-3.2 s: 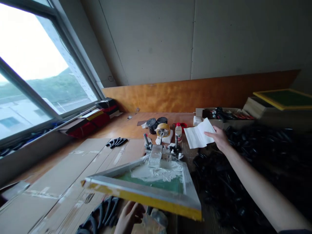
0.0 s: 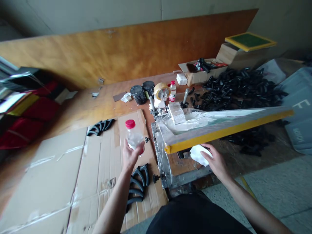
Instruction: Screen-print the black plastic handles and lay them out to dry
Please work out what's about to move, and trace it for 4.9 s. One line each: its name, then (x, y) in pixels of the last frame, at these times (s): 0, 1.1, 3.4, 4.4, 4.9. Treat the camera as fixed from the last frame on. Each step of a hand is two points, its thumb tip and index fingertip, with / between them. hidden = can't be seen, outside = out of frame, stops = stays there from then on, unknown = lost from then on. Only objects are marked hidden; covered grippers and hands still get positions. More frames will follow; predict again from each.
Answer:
white tissue: (199, 154) (200, 161) (180, 153) (176, 149) (181, 156)
clear plastic bottle with red cap: (134, 136) (156, 179) (146, 108) (147, 112) (147, 112)
left hand: (143, 143)/(136, 138) (178, 172)/(176, 159) (152, 113)/(145, 110) (140, 203)/(135, 199) (139, 202)/(136, 199)
right hand: (201, 152)/(200, 147) (202, 155)/(196, 152) (186, 163)/(174, 157) (185, 156)/(176, 150) (188, 165)/(177, 160)

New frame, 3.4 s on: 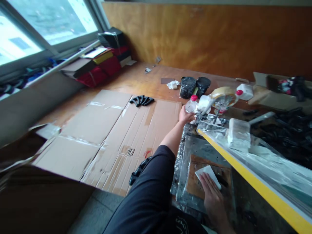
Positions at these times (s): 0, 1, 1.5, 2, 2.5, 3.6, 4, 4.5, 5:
white tissue: (208, 175) (208, 169) (207, 179) (207, 179) (208, 178) (207, 178) (208, 178) (207, 180) (229, 196)
bunch of black plastic handles: (140, 170) (149, 168) (149, 168) (150, 164) (149, 164) (150, 164) (150, 163) (148, 149) (148, 149)
left hand: (195, 114)/(188, 107) (146, 188)/(143, 181) (145, 186)/(143, 181) (145, 180)/(144, 177) (159, 176)/(157, 169) (161, 174)/(154, 166) (159, 173)/(153, 166) (154, 161)/(151, 153) (157, 159)/(151, 153)
right hand: (209, 190)/(198, 174) (215, 185)/(208, 172) (209, 194)/(200, 180) (209, 193)/(200, 180) (209, 192)/(200, 180) (209, 193)/(200, 180) (209, 193)/(200, 180) (216, 192)/(205, 182) (236, 195)/(227, 186)

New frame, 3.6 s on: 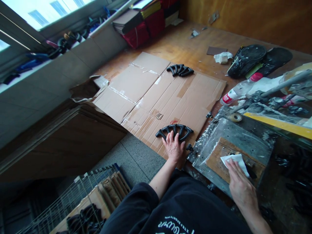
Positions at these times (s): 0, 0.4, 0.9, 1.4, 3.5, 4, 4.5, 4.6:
white tissue: (235, 162) (236, 163) (236, 163) (259, 186) hidden hidden hidden hidden
bunch of black plastic handles: (175, 132) (175, 131) (176, 119) (177, 119) (174, 82) stops
left hand: (184, 142)/(179, 134) (181, 141)/(178, 134) (180, 130)/(179, 122) (182, 130)/(178, 123) (169, 105)/(167, 104) (173, 131)/(170, 129) (205, 131)/(199, 128) (217, 131)/(210, 127)
right hand: (232, 175)/(226, 161) (233, 175)/(226, 161) (243, 176)/(232, 164) (270, 188)/(259, 178) unknown

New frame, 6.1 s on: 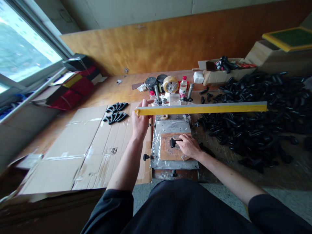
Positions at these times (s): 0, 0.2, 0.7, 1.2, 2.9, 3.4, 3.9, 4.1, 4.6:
screen-printing frame with yellow-taped edge: (193, 109) (193, 112) (183, 144) (182, 143) (181, 112) (193, 107) (185, 143) stops
ink-covered squeegee block: (175, 99) (175, 99) (175, 99) (179, 150) (175, 100) (175, 100) (175, 100) (175, 100) (180, 148)
black plastic handle: (175, 142) hidden hidden hidden hidden hidden (136, 153) stops
black plastic handle: hidden hidden hidden hidden (216, 132) (174, 142) hidden hidden hidden
left hand: (146, 102)/(152, 107) (148, 109)/(154, 119) (161, 148)/(158, 141) (161, 147)/(159, 143) unknown
right hand: (179, 145)/(174, 141) (171, 155)/(167, 147) (183, 125)/(184, 113) (183, 149)/(180, 152) (224, 134)/(220, 135) (181, 142)/(174, 140) (202, 127)/(201, 124) (186, 124)/(186, 114) (182, 148)/(179, 150)

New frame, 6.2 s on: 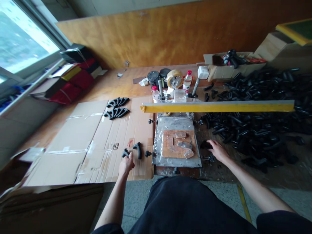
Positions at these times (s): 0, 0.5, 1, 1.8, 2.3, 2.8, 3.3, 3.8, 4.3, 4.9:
screen-printing frame with yellow-taped edge: (205, 107) (205, 107) (189, 141) (185, 141) (188, 141) (201, 110) (201, 110) (201, 110) (190, 140) (184, 140)
ink-covered squeegee block: (180, 96) (180, 96) (180, 96) (177, 140) (179, 97) (179, 97) (179, 97) (179, 97) (179, 97) (179, 145)
black plastic handle: (207, 144) (177, 140) hidden hidden hidden (179, 140) (126, 159) (126, 158) stops
black plastic handle: hidden hidden hidden hidden hidden hidden (213, 127) (182, 140) hidden hidden
right hand: (210, 147)/(207, 142) (179, 141)/(175, 140) unknown

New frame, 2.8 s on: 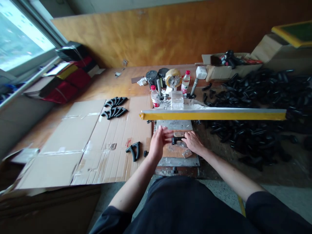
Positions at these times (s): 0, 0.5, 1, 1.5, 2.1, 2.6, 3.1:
screen-printing frame with yellow-taped edge: (200, 113) (200, 113) (200, 113) (188, 140) (182, 140) (182, 140) (198, 115)
ink-covered squeegee block: (177, 99) (177, 99) (177, 99) (177, 99) (177, 145) (174, 137) (177, 101)
black plastic handle: (177, 140) (124, 159) (124, 158) stops
black plastic handle: hidden (210, 127) (180, 140) hidden hidden hidden (180, 140)
left hand: (161, 127)/(168, 128) (129, 155)/(134, 161) (141, 127)/(143, 130) (156, 134)/(161, 133) (162, 144)/(160, 139) (162, 144)/(160, 139) (146, 113)/(157, 110)
right hand: (181, 140)/(184, 140) (212, 133)/(208, 134) (185, 137)/(180, 134) (204, 124)/(199, 126) (183, 143)/(180, 145) (178, 140)/(174, 136) (192, 127)/(195, 129)

